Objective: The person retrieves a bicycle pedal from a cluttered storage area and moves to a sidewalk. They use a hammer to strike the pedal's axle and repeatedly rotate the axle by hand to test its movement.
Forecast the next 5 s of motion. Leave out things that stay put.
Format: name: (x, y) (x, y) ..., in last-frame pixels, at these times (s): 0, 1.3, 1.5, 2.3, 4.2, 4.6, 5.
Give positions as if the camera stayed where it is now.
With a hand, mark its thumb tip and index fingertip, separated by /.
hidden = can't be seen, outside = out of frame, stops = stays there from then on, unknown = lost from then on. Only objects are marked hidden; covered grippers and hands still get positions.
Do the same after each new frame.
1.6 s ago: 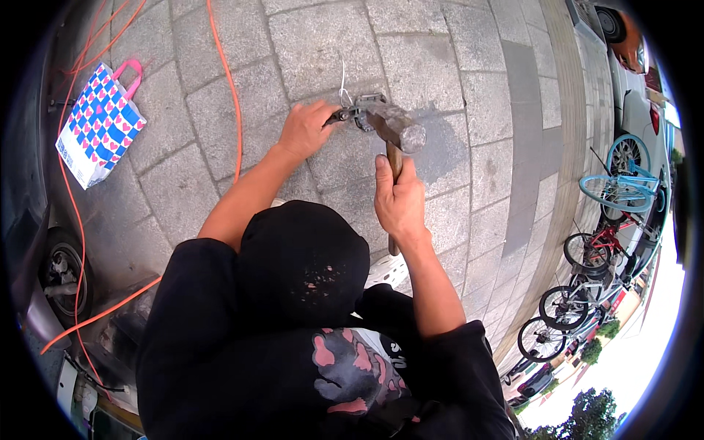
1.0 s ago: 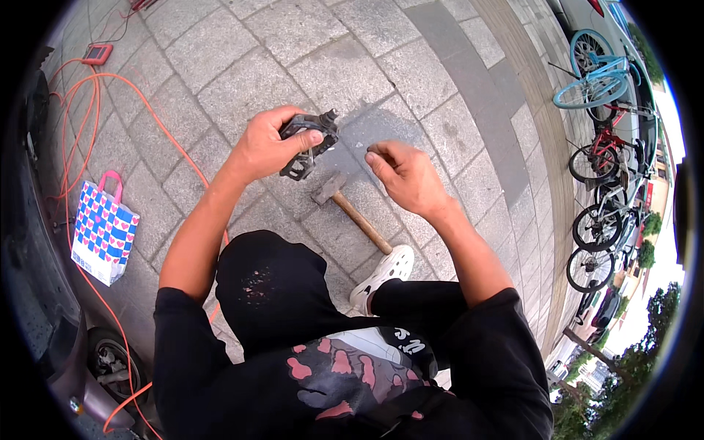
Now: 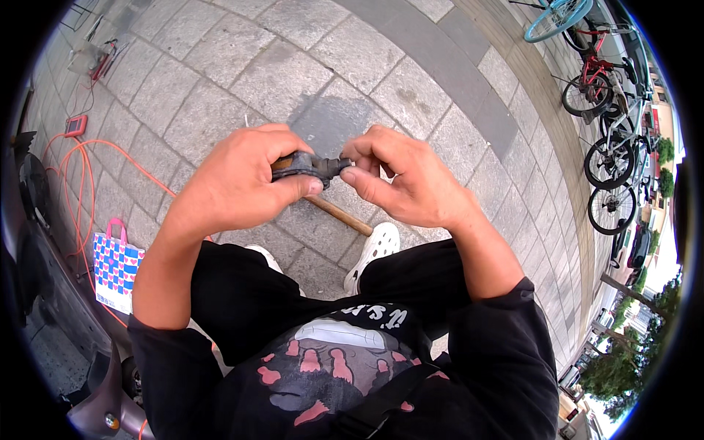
right hand: (350, 175)/(351, 162) (340, 158)/(356, 174) (347, 175)/(350, 157) (345, 152)/(376, 175) (340, 147)/(356, 167) (342, 155)/(363, 176) (342, 159)/(357, 175)

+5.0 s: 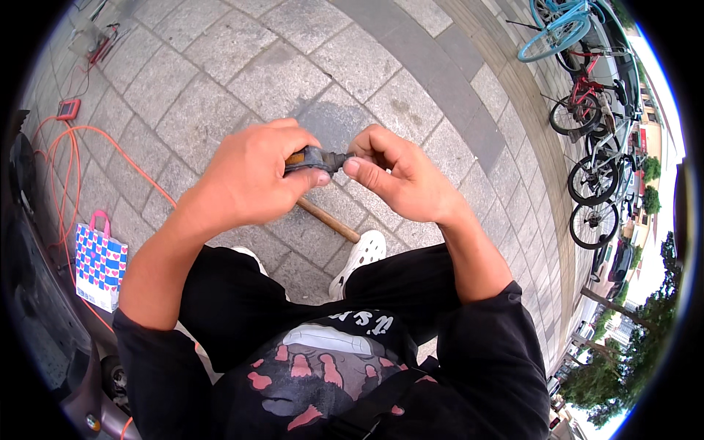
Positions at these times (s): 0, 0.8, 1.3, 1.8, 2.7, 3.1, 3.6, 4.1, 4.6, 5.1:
black bicycle pedals tied together: (309, 161) (326, 175) (307, 182) (303, 184) (302, 155) (309, 152) (301, 151) (310, 151) stops
left hand: (313, 179)/(311, 157) (312, 183)/(320, 159) (320, 194)/(319, 171) (313, 201)/(312, 177) (316, 176)/(315, 149) (315, 176)/(317, 148) (313, 176)/(318, 140) (317, 172)/(324, 137) (315, 167)/(320, 137) (314, 165)/(319, 138)
right hand: (351, 158)/(362, 176) (352, 158)/(363, 193) (346, 163)/(357, 190) (349, 185)/(357, 179) (349, 165)/(363, 164) (361, 171)/(358, 149) (370, 166)/(360, 144) (361, 155)/(375, 163) (359, 160)/(370, 154) (360, 165)/(364, 141)

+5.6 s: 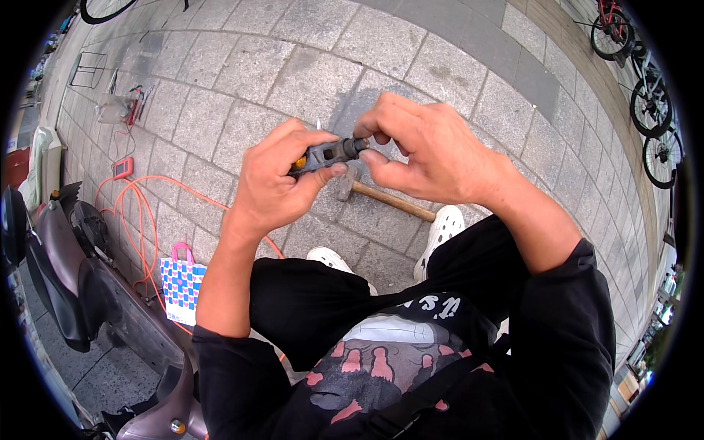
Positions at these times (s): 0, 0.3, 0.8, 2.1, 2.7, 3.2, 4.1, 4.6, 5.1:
black bicycle pedals tied together: (322, 155) (322, 154) (323, 154) (306, 123) (296, 160) (288, 160) (289, 165) (289, 156) (283, 157)
wooden-handled hammer: (381, 197) (381, 197) (381, 197) (381, 197) (363, 189) (307, 189) (274, 179) (338, 171) (388, 206)
right hand: (376, 159)/(372, 137) (369, 156)/(379, 140) (366, 154)/(380, 140) (313, 103)/(313, 89) (365, 200)/(374, 188) (301, 196)/(311, 187) (267, 192)/(281, 186) (327, 179)/(343, 172) (297, 127)/(324, 145)

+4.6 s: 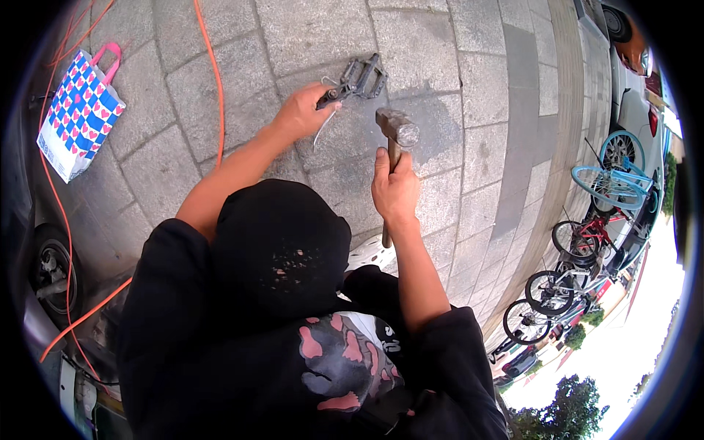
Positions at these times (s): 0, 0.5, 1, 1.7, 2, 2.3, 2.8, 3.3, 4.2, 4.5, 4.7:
black bicycle pedals tied together: (353, 82) (472, 152) (506, 229) (504, 246) (502, 238) (498, 237) (494, 238) (497, 237) (499, 236) (496, 229) (508, 227)
wooden-handled hammer: (394, 157) (432, 243) stops
left hand: (337, 109)/(335, 94) (471, 173)/(473, 149) (494, 247)/(495, 224) (494, 257)/(497, 231) (497, 253)/(501, 226) (490, 250)/(494, 225) (488, 252)/(493, 226) (490, 251)/(496, 228) (487, 247)/(494, 225) (488, 245)/(498, 221) (495, 241)/(499, 218)
right hand: (380, 153)/(393, 160) (524, 169)/(498, 188) (515, 251)/(520, 235) (528, 255)/(517, 257) (528, 232)/(504, 256) (504, 254)/(517, 242) (505, 253)/(506, 249) (514, 245)/(506, 250) (516, 252)/(513, 247) (506, 244)/(500, 250) (521, 256)/(525, 249)

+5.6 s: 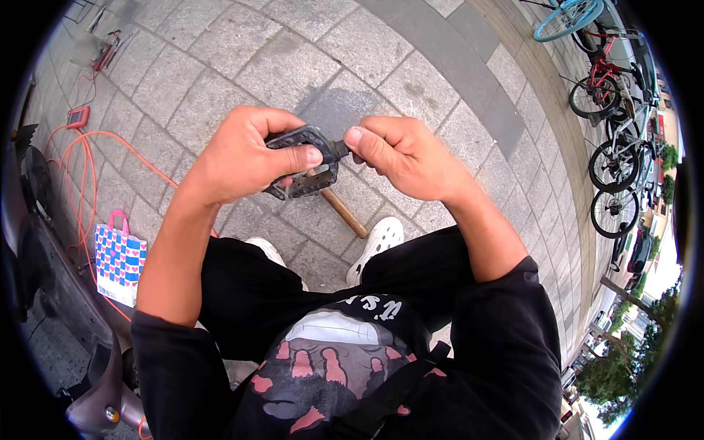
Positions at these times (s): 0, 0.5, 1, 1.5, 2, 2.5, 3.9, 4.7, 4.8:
right hand: (347, 145)/(357, 157) (347, 129)/(361, 158) (352, 151)/(359, 151) (363, 157)/(359, 140) (358, 156)/(360, 143) (352, 125)/(371, 165) (355, 143)/(366, 154) stops

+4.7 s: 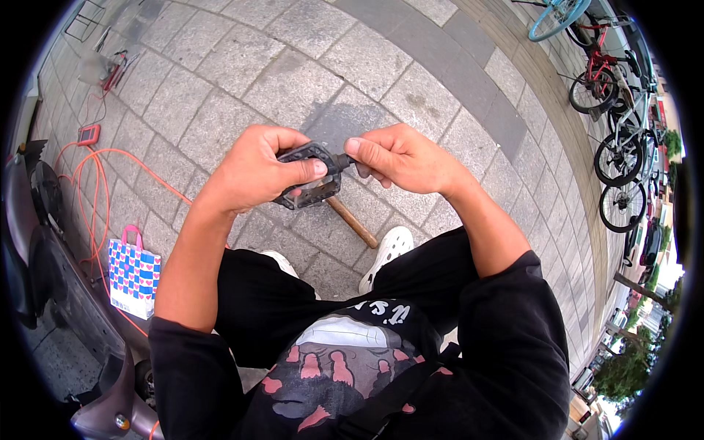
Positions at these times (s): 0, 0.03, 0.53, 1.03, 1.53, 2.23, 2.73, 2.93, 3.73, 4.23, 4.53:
left hand: (325, 169)/(317, 163) (325, 169)/(317, 164) (324, 169)/(317, 164) (323, 167)/(319, 164) (323, 166)/(319, 161) (325, 163)/(319, 158) (326, 161)/(319, 156) (326, 162)/(319, 159) (318, 156)/(319, 151) (313, 174)/(312, 169) (313, 167)/(313, 161)
right hand: (348, 156)/(365, 170) (349, 158)/(365, 170) (359, 171)/(356, 155) (346, 149)/(367, 171) (351, 155)/(360, 162) (357, 141)/(357, 153) (353, 126)/(364, 156) (353, 147)/(363, 157) (341, 131)/(360, 157) (333, 158)/(347, 172) (345, 152)/(352, 159)

